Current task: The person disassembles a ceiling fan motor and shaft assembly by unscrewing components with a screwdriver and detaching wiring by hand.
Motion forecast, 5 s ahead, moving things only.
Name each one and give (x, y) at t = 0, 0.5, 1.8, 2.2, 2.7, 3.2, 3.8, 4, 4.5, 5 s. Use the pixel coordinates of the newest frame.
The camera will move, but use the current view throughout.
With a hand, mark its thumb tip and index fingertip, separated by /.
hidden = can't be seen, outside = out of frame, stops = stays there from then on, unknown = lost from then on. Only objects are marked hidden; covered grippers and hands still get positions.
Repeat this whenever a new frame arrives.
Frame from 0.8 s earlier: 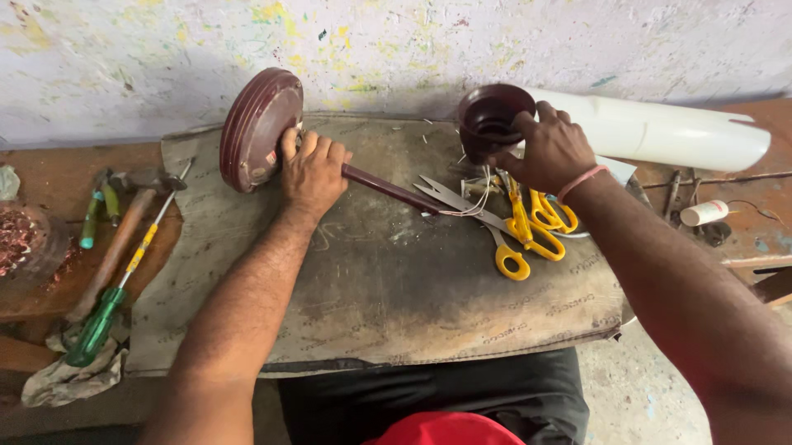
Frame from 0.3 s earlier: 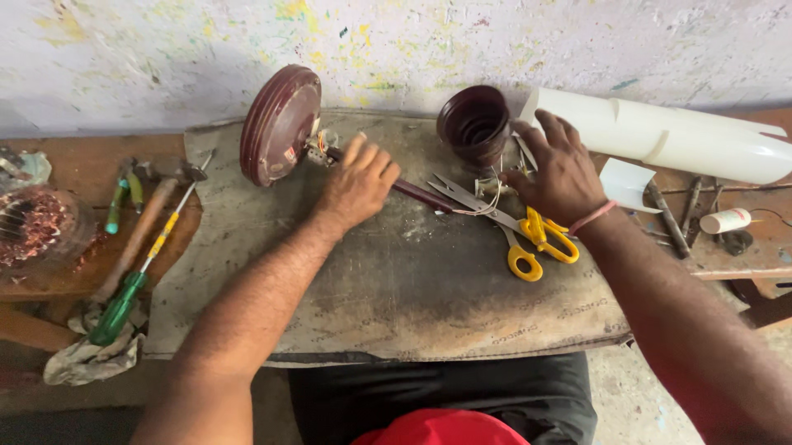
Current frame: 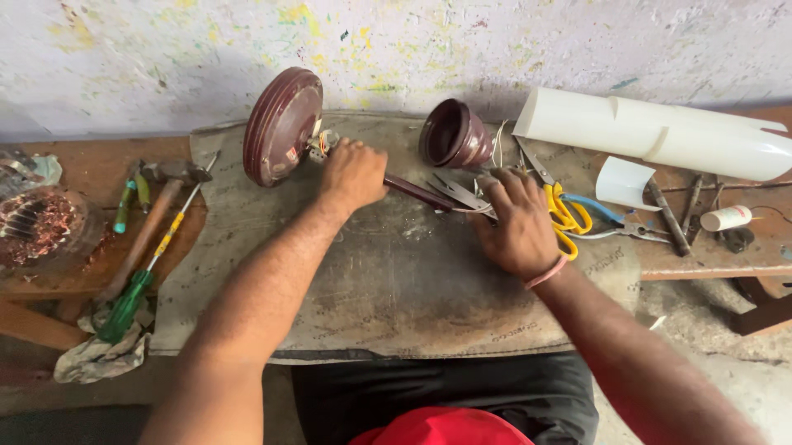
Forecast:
maroon ceiling fan motor with shaft: (292, 130) (337, 168) (393, 188) (393, 191) (378, 189) stops
thin-framed eyeglasses: hidden hidden outside outside outside (716, 260) (482, 264) (484, 290) (423, 313) (427, 438)
left hand: (381, 181)/(375, 168) (337, 51)/(331, 92) (387, 129)/(375, 129) (389, 137)/(382, 124) (353, 165)/(347, 156) (392, 231)/(392, 217) (454, 275)/(457, 273) (425, 345)/(442, 320) (419, 290)/(416, 277) (395, 444)/(394, 438)
right hand: (472, 214)/(483, 175) (485, 224)/(498, 194) (692, 248)/(685, 239) (649, 438)/outside outside (706, 299)/(730, 276) (511, 240)/(506, 216) (499, 256)/(485, 244) (511, 300)/(482, 286) (487, 428)/(488, 423)

